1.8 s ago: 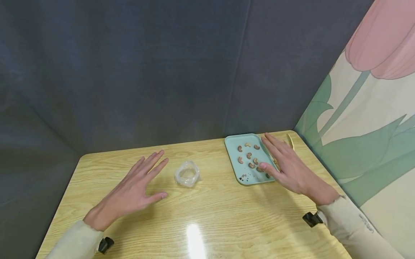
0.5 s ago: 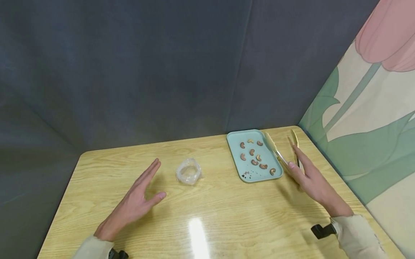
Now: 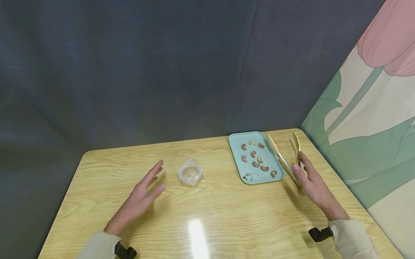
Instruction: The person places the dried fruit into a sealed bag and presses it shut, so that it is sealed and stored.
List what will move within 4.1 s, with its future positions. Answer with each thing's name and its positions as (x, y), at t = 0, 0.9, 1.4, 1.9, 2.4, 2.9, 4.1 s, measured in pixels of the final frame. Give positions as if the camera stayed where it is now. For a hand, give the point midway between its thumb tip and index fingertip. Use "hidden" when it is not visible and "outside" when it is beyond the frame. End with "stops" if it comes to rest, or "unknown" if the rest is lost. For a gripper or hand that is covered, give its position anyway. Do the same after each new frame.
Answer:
yellow-tipped metal tongs: (289, 156) (289, 156) (289, 156) (289, 156) (289, 155) (290, 154) (300, 154)
left hand: (167, 172) (180, 174) (183, 175) (187, 176) (194, 172) (197, 172) (197, 171)
right hand: (303, 157) (303, 162) (300, 165) (297, 167) (296, 164) (295, 164) (306, 163)

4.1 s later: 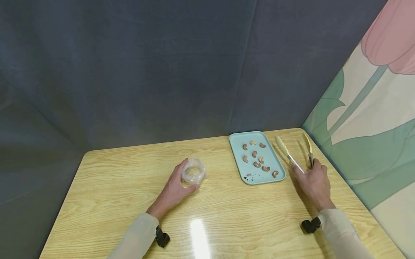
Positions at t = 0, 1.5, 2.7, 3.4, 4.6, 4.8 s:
yellow-tipped metal tongs: (300, 156) (289, 161) (270, 166) (264, 167) (261, 166) (261, 166)
right hand: (308, 163) (304, 171) (287, 175) (279, 176) stops

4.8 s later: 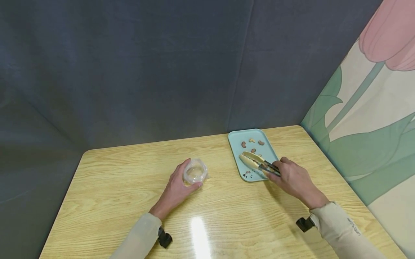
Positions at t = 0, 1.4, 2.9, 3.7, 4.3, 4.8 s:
yellow-tipped metal tongs: (259, 163) (261, 159) (242, 161) (229, 165) (222, 170) (220, 172)
brown cashew: (243, 155) (242, 150) (220, 150) (207, 156) (200, 163) (198, 165)
right hand: (275, 173) (278, 169) (260, 169) (247, 171) (239, 177) (238, 179)

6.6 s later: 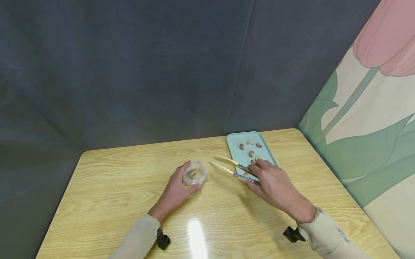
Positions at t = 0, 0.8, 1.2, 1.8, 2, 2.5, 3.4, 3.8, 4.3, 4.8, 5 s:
yellow-tipped metal tongs: (235, 168) (256, 165) (266, 166) (275, 167) (274, 168) (271, 169) (268, 170) (267, 170) (268, 169) (268, 166) (268, 165)
right hand: (251, 176) (273, 175) (282, 176) (290, 181) (290, 181) (287, 181) (283, 182) (283, 182) (284, 181) (285, 178) (285, 177)

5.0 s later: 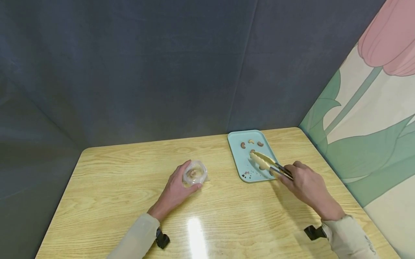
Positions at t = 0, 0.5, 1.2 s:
yellow-tipped metal tongs: (270, 164) (269, 161) (259, 160)
brown cashew: (252, 155) (250, 151) (237, 149)
right hand: (287, 176) (286, 173) (275, 170)

